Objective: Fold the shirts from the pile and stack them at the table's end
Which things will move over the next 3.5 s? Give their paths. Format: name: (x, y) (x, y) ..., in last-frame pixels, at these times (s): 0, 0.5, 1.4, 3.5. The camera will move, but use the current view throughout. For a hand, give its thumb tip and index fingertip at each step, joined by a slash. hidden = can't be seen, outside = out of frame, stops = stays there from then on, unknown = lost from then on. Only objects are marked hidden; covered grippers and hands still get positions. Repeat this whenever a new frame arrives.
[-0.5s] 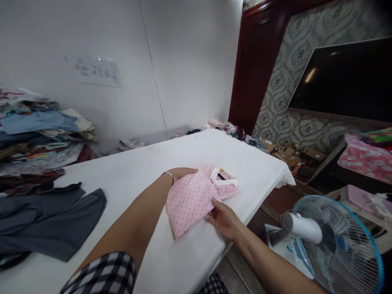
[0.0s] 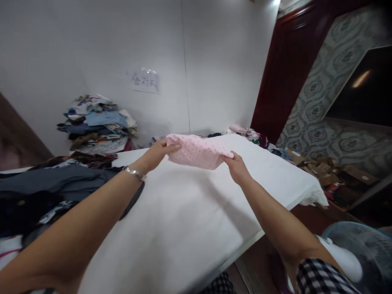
pink polka-dot shirt: (198, 151) (190, 229) (186, 241) (185, 194)
left hand: (181, 148)/(183, 147) (163, 266)/(171, 244) (166, 247)/(173, 238) unknown

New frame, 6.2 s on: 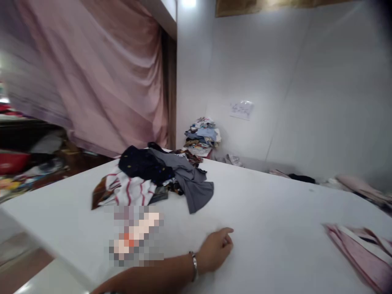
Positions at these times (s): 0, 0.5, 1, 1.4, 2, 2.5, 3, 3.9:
gray long-sleeved shirt: (191, 180) (191, 180) (191, 180) (191, 180) (183, 179) (187, 178) (229, 216) (234, 223)
left hand: (230, 246)/(236, 233) (234, 243)/(238, 232) (163, 177)/(168, 171) (140, 179)/(124, 169) (166, 170)/(169, 163) (178, 150)/(180, 151) (271, 292)/(287, 280) (232, 228)/(233, 224)

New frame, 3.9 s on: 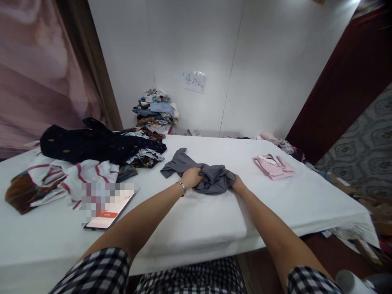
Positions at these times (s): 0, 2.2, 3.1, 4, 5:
gray long-sleeved shirt: (202, 174) (205, 136) (227, 175) (215, 184) (201, 192)
left hand: (202, 176)/(202, 174) (205, 58)/(207, 54) (204, 184)/(210, 178) (182, 190)/(188, 188) (180, 135)/(178, 136)
right hand: (223, 174)/(222, 171) (266, 122)/(256, 125) (219, 221)/(209, 203) (274, 186)/(270, 186) (232, 146)/(231, 148)

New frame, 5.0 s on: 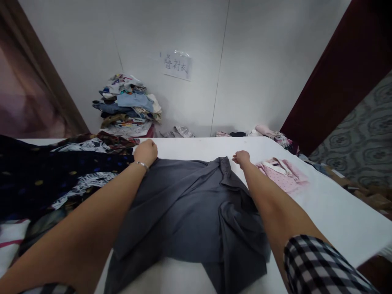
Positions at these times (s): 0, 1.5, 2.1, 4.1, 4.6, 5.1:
gray long-sleeved shirt: (193, 216) (194, 217) (192, 212) (194, 207) (190, 209) (191, 199)
left hand: (156, 145)/(155, 146) (166, 196)/(165, 186) (169, 200)/(169, 188) (113, 266)/(138, 246) (131, 225)/(134, 222) unknown
right hand: (230, 153)/(229, 155) (217, 147)/(213, 144) (217, 148)/(217, 146) unknown

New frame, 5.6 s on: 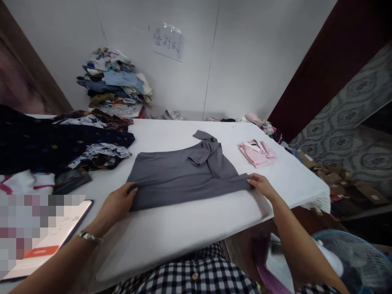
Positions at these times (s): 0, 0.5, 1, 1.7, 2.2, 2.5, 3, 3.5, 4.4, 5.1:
left hand: (135, 185)/(137, 183) (132, 183)/(131, 188) (133, 188)/(130, 188) (144, 190)/(144, 187) (144, 190)/(144, 188) (144, 191)/(145, 188) (144, 189)/(144, 184) (143, 188)/(138, 181) (138, 187)/(135, 184) (144, 191)/(147, 187)
right hand: (247, 179)/(248, 178) (245, 179)/(249, 185) (241, 183)/(241, 186) (212, 187)/(210, 190) (228, 170)/(227, 166) (243, 163)/(241, 165) (245, 178)/(243, 175) (247, 179)/(243, 179) (240, 176)/(240, 172) (226, 165)/(221, 159)

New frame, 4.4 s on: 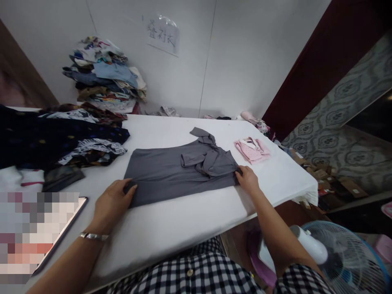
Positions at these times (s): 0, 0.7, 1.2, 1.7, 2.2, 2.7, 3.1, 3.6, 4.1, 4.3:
left hand: (135, 184)/(132, 180) (141, 187)/(145, 183) (147, 191)/(150, 193) (169, 163)/(169, 163) (166, 123)/(170, 121) (145, 104)/(150, 100) (145, 157)/(148, 153) (132, 182)/(135, 176) (133, 192)/(130, 181) (131, 186)/(126, 177)
right hand: (236, 172)/(236, 168) (222, 161)/(218, 156) (197, 145)/(194, 146) (180, 191)/(173, 190) (226, 170)/(223, 170) (220, 169)/(216, 167) (233, 164)/(230, 163) (234, 166)/(231, 164) (237, 170)/(232, 169) (237, 172)/(231, 169)

